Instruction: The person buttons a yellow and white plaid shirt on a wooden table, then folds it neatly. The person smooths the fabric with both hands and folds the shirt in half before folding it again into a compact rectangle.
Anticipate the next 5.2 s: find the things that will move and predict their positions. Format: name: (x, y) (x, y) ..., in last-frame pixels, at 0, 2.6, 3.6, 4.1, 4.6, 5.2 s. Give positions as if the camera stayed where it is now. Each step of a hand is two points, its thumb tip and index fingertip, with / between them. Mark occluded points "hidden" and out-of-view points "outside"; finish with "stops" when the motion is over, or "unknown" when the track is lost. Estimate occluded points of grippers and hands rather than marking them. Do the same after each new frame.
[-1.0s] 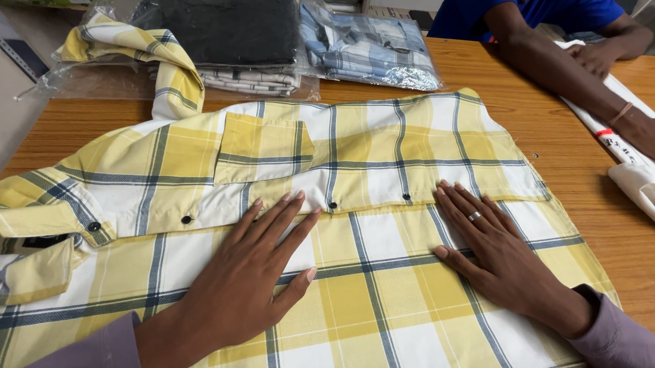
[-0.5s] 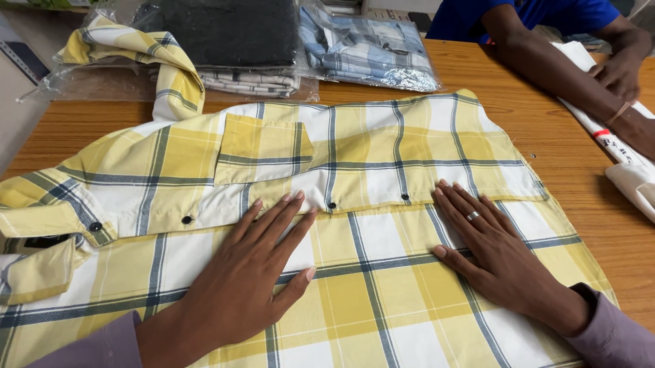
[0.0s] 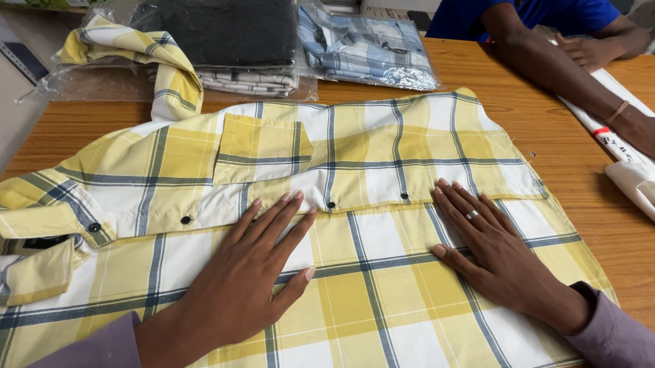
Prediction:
right hand: (437, 248)/(438, 189) (436, 250)/(435, 190) (473, 311)/(447, 233) (514, 276)/(507, 205) (524, 258)/(527, 200) (524, 258)/(527, 200)

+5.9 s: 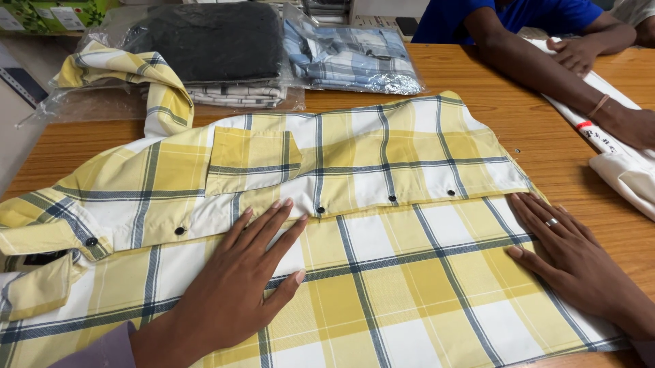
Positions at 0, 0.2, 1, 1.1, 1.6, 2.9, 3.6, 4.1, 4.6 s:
left hand: (301, 276)/(301, 219) (301, 277)/(301, 219) (302, 275)/(302, 218) (302, 275)/(302, 218) (299, 274)/(299, 219) outside/(242, 305) (115, 365)/(120, 302) outside/(107, 330) unknown
right hand: (513, 252)/(513, 195) (512, 252)/(513, 195) (513, 251)/(513, 195) (519, 247)/(523, 194) (497, 314)/(495, 243) (535, 313)/(532, 250) (544, 335)/(515, 300) (563, 333)/(551, 280) (569, 345)/(554, 304)

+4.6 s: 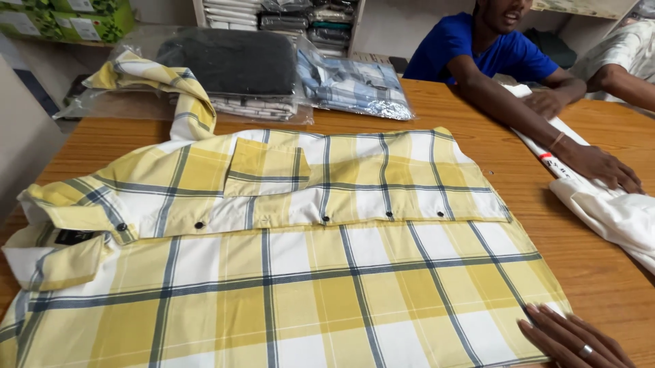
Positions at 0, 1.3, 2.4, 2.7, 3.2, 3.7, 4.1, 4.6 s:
right hand: (541, 355)/(528, 316) (416, 174)/(420, 152) (403, 178)/(403, 151) (405, 178)/(408, 149) (426, 174)/(429, 148) stops

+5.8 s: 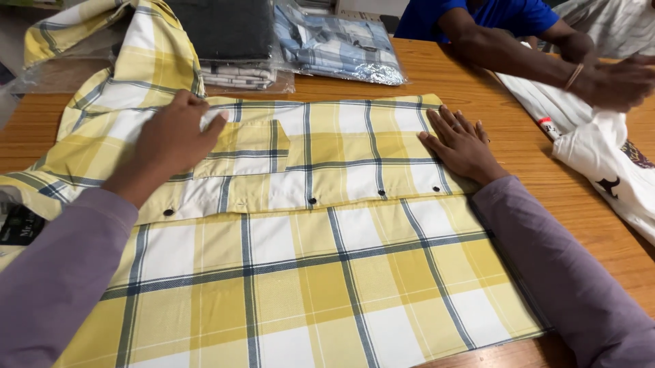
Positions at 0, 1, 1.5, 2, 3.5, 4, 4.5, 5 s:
left hand: (222, 119)/(207, 109) (224, 140)/(199, 107) (222, 140)/(198, 105) (222, 141)/(205, 110) (259, 166)/(244, 120) (268, 158)/(250, 118) (284, 142)/(275, 108) (171, 142)/(161, 106)
right hand: (425, 139)/(430, 112) (338, 143)/(340, 109) (420, 133)/(424, 106) (417, 133)/(421, 106) (401, 123)/(405, 95) (396, 124)/(401, 96) (397, 122)/(402, 95) (401, 124)/(401, 97)

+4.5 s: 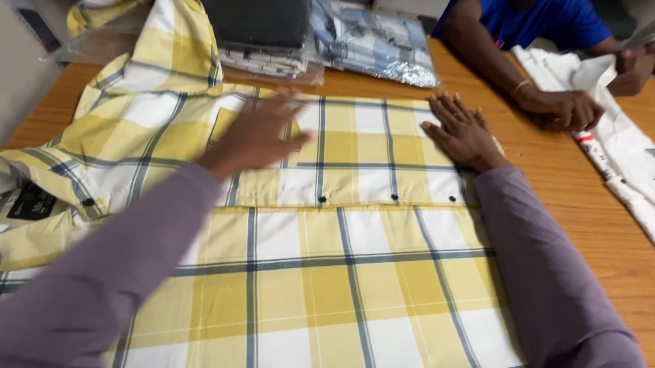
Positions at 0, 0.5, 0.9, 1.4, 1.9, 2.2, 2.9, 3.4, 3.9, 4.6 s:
yellow and white plaid shirt: (297, 218) (310, 221) stops
left hand: (308, 137)/(303, 102) (197, 127)/(191, 91) (204, 132)/(186, 87) (186, 132)/(178, 87) (180, 126)/(173, 88) stops
right hand: (426, 128)/(433, 100) (430, 130)/(433, 102) (355, 120)/(355, 80) (389, 132)/(390, 100) (436, 131)/(437, 104) stops

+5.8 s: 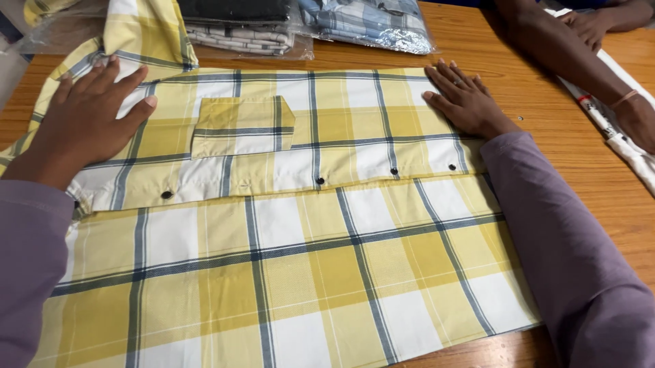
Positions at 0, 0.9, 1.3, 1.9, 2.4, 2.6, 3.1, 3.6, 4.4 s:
right hand: (427, 96)/(429, 67) (437, 88)/(451, 65) (444, 87)/(460, 58) (454, 87)/(466, 43) (461, 82)/(470, 46) (457, 83)/(466, 43) (456, 83)/(472, 42) (452, 91)/(466, 59) (441, 87)/(444, 61)

